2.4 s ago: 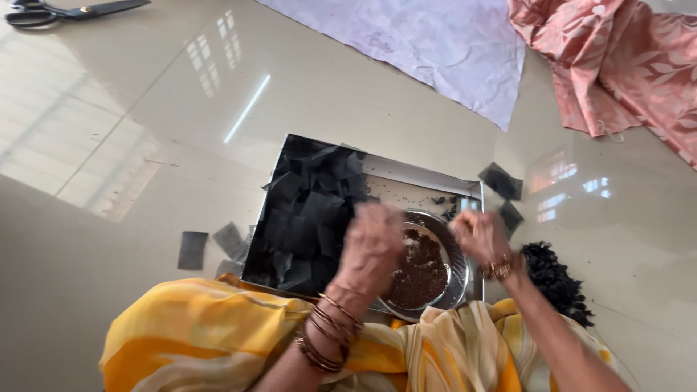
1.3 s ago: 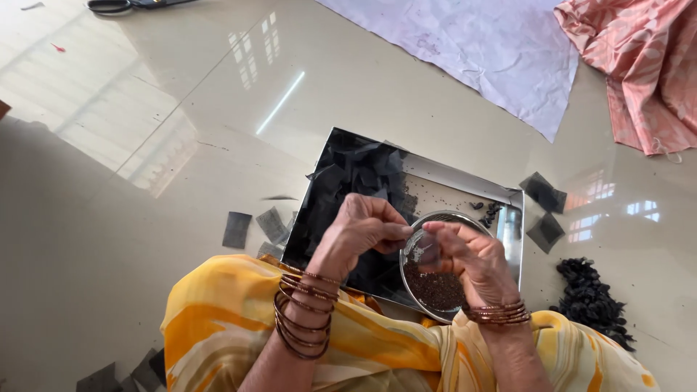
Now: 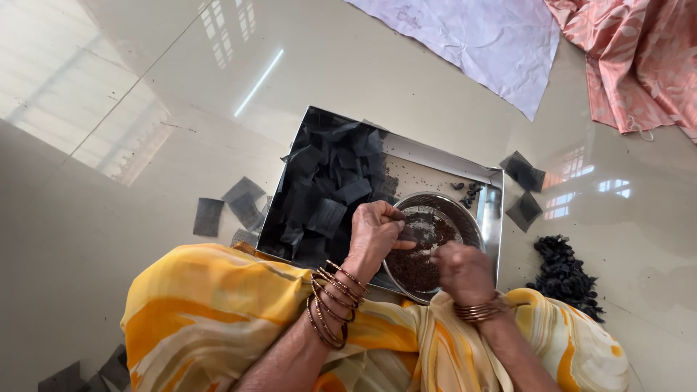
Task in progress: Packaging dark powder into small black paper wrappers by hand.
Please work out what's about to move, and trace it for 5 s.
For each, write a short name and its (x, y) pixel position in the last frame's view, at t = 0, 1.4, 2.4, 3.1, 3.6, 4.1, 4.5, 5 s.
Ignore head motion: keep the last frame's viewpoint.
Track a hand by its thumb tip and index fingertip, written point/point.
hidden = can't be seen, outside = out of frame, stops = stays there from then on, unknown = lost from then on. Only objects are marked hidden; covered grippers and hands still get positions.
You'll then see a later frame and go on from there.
small black translucent wrapper: (418, 236) (444, 260) (432, 253) (437, 258) (436, 266) (439, 267) (435, 263) (433, 263)
left hand: (402, 220)/(405, 217) (428, 248)/(430, 248) (414, 248)/(423, 242) (420, 250)/(422, 247) (430, 252)/(427, 254) (427, 257)/(428, 259) (426, 252)/(425, 256) (425, 251)/(427, 253)
right hand: (434, 255)/(436, 256) (467, 255)/(457, 259) (447, 260)/(455, 268) (447, 268)/(440, 262) (448, 268)/(446, 268) (460, 263)/(455, 259) (454, 264)/(450, 261) (453, 266)/(446, 259)

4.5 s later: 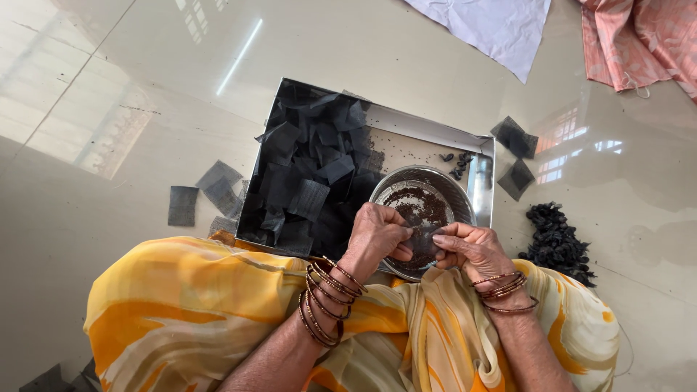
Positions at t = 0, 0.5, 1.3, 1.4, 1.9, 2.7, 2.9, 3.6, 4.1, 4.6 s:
small black translucent wrapper: (423, 238) (421, 238) (423, 236) (427, 238) (421, 238) (419, 235) (422, 234) (429, 231) (434, 228) (445, 222)
left hand: (412, 227)/(411, 233) (411, 227)/(414, 229) (407, 226)/(416, 226) (408, 228)/(417, 226) (415, 237)/(420, 233) (419, 244)/(413, 239) (418, 236)/(417, 229) (415, 237)/(404, 235) (430, 237)/(437, 226) (441, 228)/(442, 224)
right hand: (442, 238)/(438, 235) (441, 241)/(434, 234) (445, 243)/(436, 233) (449, 242)/(437, 233) (432, 242)/(427, 232) (429, 247)/(422, 238) (427, 244)/(423, 238) (404, 256)/(411, 249) (439, 230)/(446, 222) (452, 236)/(455, 218)

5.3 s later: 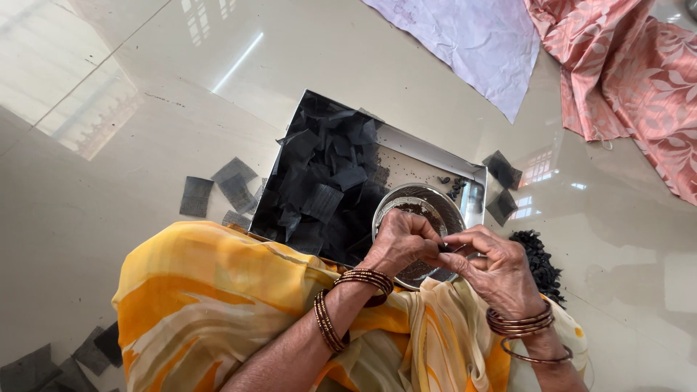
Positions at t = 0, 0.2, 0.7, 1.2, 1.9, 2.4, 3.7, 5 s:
small black translucent wrapper: (443, 246) (445, 249) (441, 261) (440, 267) (451, 272) (456, 273) hidden hidden
left hand: (439, 249)/(435, 247) (442, 247)/(437, 243) (435, 251)/(435, 252) (434, 262)/(433, 258) (445, 266)/(444, 263) (448, 265)/(448, 265) (456, 306)/(459, 301) (435, 283)/(433, 281)
right hand: (446, 259)/(447, 238) (457, 248)/(453, 242) (463, 284)/(443, 255) (463, 293)/(433, 260) (461, 268)/(460, 266) (461, 285)/(459, 274) (457, 291)/(458, 300) (436, 288)/(429, 282)

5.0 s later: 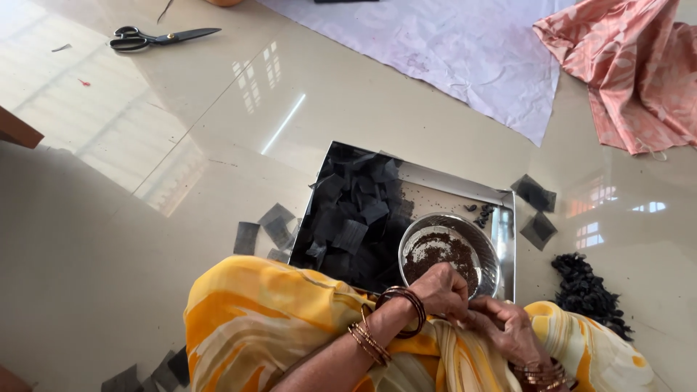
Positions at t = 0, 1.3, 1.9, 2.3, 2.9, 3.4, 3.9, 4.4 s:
left hand: (465, 312)/(462, 310) (451, 303)/(452, 304) (458, 305)/(457, 304) (456, 291)/(464, 288) (455, 306)/(458, 305) (460, 303)/(466, 297) (449, 308)/(452, 307) (456, 313)/(463, 303)
right hand: (469, 317)/(462, 312) (461, 320)/(458, 298) (463, 309)/(458, 309) (471, 293)/(465, 299) (464, 307)/(461, 303) (470, 304)/(466, 299) (470, 325)/(460, 301) (475, 302)/(469, 307)

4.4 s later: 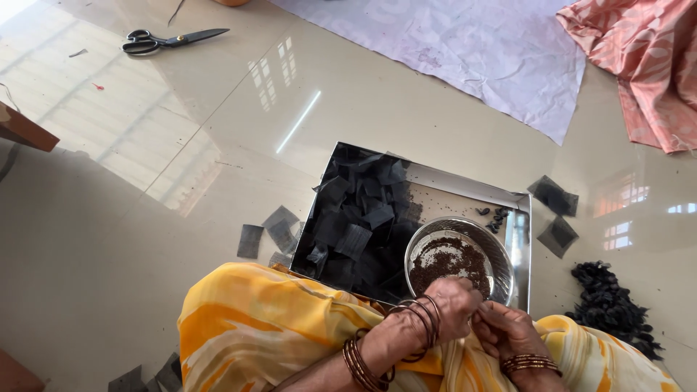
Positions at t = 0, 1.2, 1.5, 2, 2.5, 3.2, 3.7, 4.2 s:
left hand: (462, 321)/(470, 310) (466, 309)/(466, 315) (461, 317)/(462, 316) (477, 326)/(480, 322) (472, 326)/(475, 317) (472, 328)/(476, 325) (397, 235)/(403, 217) (372, 189)/(372, 193)
right hand: (485, 309)/(478, 314) (479, 314)/(476, 316) (484, 342)/(470, 310) (484, 323)/(492, 320) (493, 318)/(489, 326) (494, 340)/(486, 316) (500, 231)/(503, 241) (516, 223)/(518, 222)

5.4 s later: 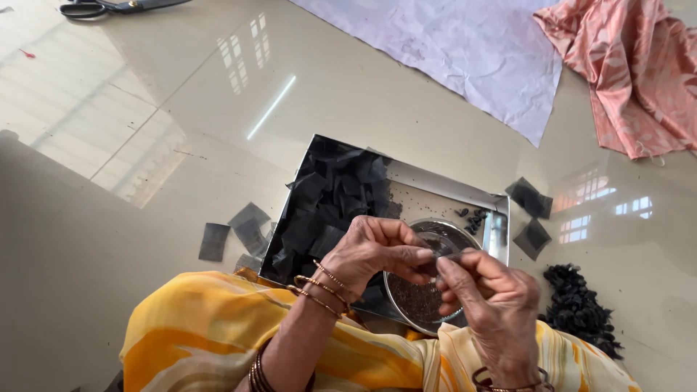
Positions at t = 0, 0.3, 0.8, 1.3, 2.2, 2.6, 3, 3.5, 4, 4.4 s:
small black translucent wrapper: (440, 254) (433, 255) (411, 251) (419, 261) (431, 274) (430, 279) (427, 279) (427, 281) (427, 277) (431, 272)
left hand: (421, 255)/(419, 249) (416, 256)/(414, 248) (405, 242)/(406, 245) (408, 254)/(407, 256) (414, 266)/(413, 266) (413, 267)/(411, 268) (415, 268)/(414, 269) (413, 272)/(414, 272) (416, 270)/(416, 268) (414, 259)/(419, 259)
right hand: (451, 264)/(446, 261) (439, 278)/(443, 273) (406, 310)/(399, 298) (444, 275)/(440, 273) (452, 272)/(446, 269) (449, 276)/(441, 279) (440, 278)/(434, 277) (440, 282)/(438, 279) (441, 283)/(437, 276) (450, 286)/(441, 271)

